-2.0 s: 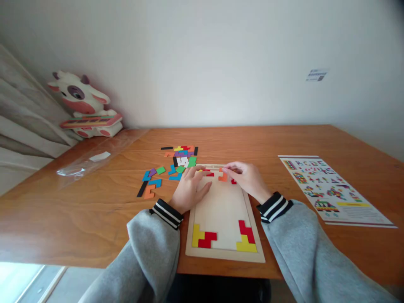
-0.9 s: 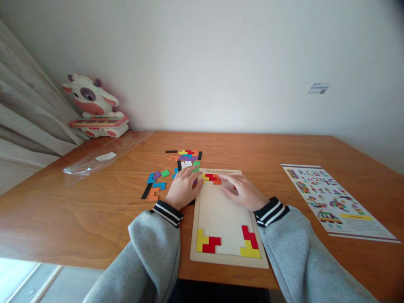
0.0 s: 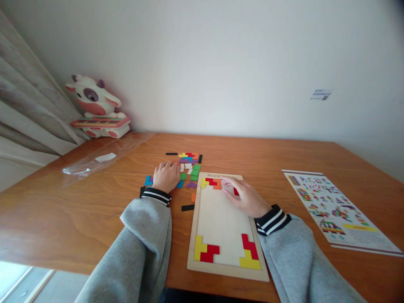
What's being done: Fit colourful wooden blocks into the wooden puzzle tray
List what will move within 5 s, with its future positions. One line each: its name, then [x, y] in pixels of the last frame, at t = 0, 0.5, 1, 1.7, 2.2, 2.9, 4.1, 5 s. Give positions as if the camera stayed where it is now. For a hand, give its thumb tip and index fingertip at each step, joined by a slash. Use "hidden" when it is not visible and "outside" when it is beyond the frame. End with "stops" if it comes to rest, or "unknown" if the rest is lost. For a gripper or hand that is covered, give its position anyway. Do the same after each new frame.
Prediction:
orange U-shaped block: [173, 165] [172, 172] [176, 173] [209, 190] [222, 193] [225, 217] [227, 245] [220, 249]
left hand: [179, 167]/[178, 168] [173, 173]/[172, 170] [176, 177]/[174, 174] [213, 191]/[211, 190] [221, 200]/[221, 191] [223, 234]/[204, 215] [220, 202]/[205, 209] [218, 201]/[205, 208]
right hand: [225, 191]/[220, 178] [249, 172]/[248, 164] [249, 173]/[249, 166] [229, 190]/[227, 185] [224, 196]/[223, 193] [224, 225]/[214, 216] [229, 257]/[217, 232] [216, 264]/[215, 243]

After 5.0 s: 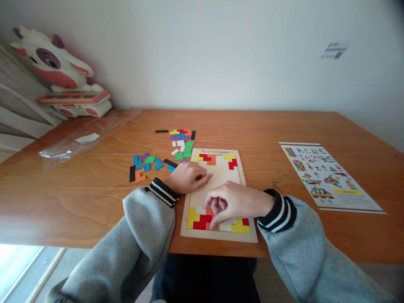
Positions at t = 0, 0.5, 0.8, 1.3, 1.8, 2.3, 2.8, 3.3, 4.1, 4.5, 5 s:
orange U-shaped block: [189, 133] [189, 133] [189, 133] [189, 133] [189, 133] [184, 137] [180, 142] [175, 146] [175, 148] [180, 148] [228, 178]
left hand: [211, 176]/[197, 183] [210, 176]/[197, 183] [210, 175]/[198, 183] [183, 153]/[183, 149] [193, 147]/[194, 137] [191, 148]/[187, 141] [184, 147]/[180, 150] [177, 152]/[182, 148] [176, 151]/[174, 146] [179, 152]/[178, 141] [224, 178]/[226, 177]
right hand: [207, 232]/[208, 214] [208, 187]/[209, 193] [223, 157]/[220, 163] [240, 143]/[239, 146] [234, 148]/[233, 150] [239, 145]/[238, 147] [246, 141]/[244, 143] [247, 141]/[242, 144] [244, 143]/[238, 146] [244, 143]/[238, 146] [239, 146]/[237, 148]

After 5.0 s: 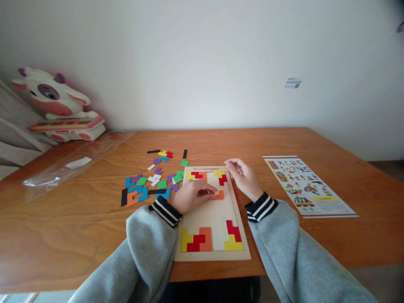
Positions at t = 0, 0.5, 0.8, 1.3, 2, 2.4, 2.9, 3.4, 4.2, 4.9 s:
orange U-shaped block: [218, 195] [228, 196] [229, 187] hidden hidden [227, 182] stops
orange U-shaped block: hidden hidden hidden hidden hidden hidden [182, 193] [183, 187] stops
wooden puzzle tray: [210, 210] [210, 210] [210, 210] [210, 210] [210, 210] [210, 210] [216, 206] [220, 201] stops
left hand: [215, 195]/[217, 193] [222, 211]/[228, 204] [223, 217]/[230, 196] [223, 214]/[228, 197] [223, 214]/[228, 196] [202, 189]/[204, 184] [184, 198]/[186, 194] [182, 192]/[185, 186] [182, 187]/[186, 185] [186, 189]/[189, 182]
right hand: [226, 163]/[225, 165] [226, 163]/[224, 165] [226, 164]/[224, 165] [226, 164]/[225, 166] [227, 173]/[216, 162] [226, 171]/[221, 164] [223, 174]/[220, 165] [230, 172]/[225, 164] [227, 173]/[220, 168] [221, 180]/[221, 166]

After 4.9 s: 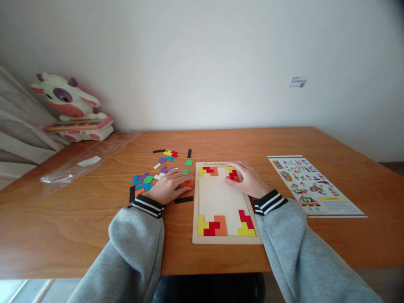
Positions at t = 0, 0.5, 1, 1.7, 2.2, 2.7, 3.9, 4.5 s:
orange U-shaped block: [188, 183] [188, 183] [200, 186] [223, 191] [217, 190] [239, 197] [240, 212] [242, 226]
red Z-shaped block: [246, 219] [246, 219] [246, 219] [246, 219] [246, 219] [246, 219] [246, 219] [254, 224]
left hand: [190, 187]/[194, 180] [194, 185]/[195, 178] [221, 214]/[229, 208] [215, 196]/[221, 193] [209, 191]/[217, 190] [210, 194]/[216, 192] [211, 198]/[215, 198] [212, 199]/[217, 199]
right hand: [225, 179]/[225, 165] [226, 175]/[225, 164] [213, 190]/[208, 196] [219, 182]/[212, 176] [222, 194]/[213, 184] [241, 194]/[240, 195] [242, 209]/[242, 207] [253, 226]/[249, 215]

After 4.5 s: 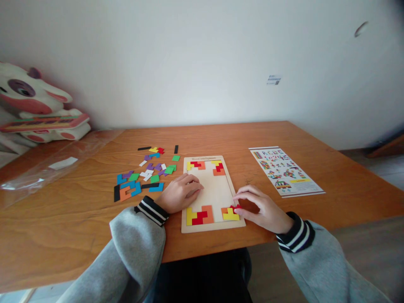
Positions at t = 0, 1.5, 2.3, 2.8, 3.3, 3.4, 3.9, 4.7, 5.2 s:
orange U-shaped block: [225, 210] [221, 191] stops
red Z-shaped block: [235, 208] [228, 193] [227, 195] [226, 209] [227, 201] [226, 202] [222, 203] [227, 198] [227, 198]
right hand: [236, 210]/[232, 201] [232, 208]/[229, 209] [227, 199]/[226, 193] [225, 213]/[223, 214] [230, 204]/[222, 203] [228, 204]/[220, 200] [220, 209]/[221, 204] [226, 221]/[227, 213] [227, 221]/[226, 215]

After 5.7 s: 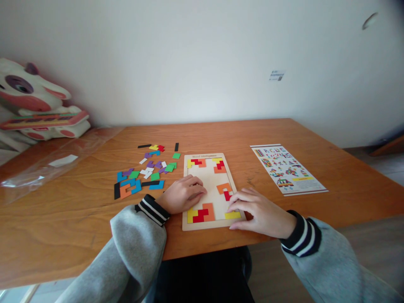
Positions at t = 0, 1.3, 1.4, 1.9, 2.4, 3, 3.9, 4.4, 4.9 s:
orange U-shaped block: [223, 188] [223, 188] [223, 189] [224, 197] stops
red Z-shaped block: [228, 196] [231, 203] stops
left hand: [203, 194]/[206, 194] [203, 194]/[206, 195] [203, 194]/[206, 195] [203, 194]/[206, 195] [203, 194]/[206, 194] [200, 192]/[204, 192] [138, 194]/[138, 179] [139, 192]/[139, 180] [140, 189]/[139, 179]
right hand: [230, 229]/[229, 214] [230, 209]/[223, 190] [228, 209]/[221, 185] [230, 215]/[222, 193] [228, 200]/[223, 186] [216, 158]/[217, 159] stops

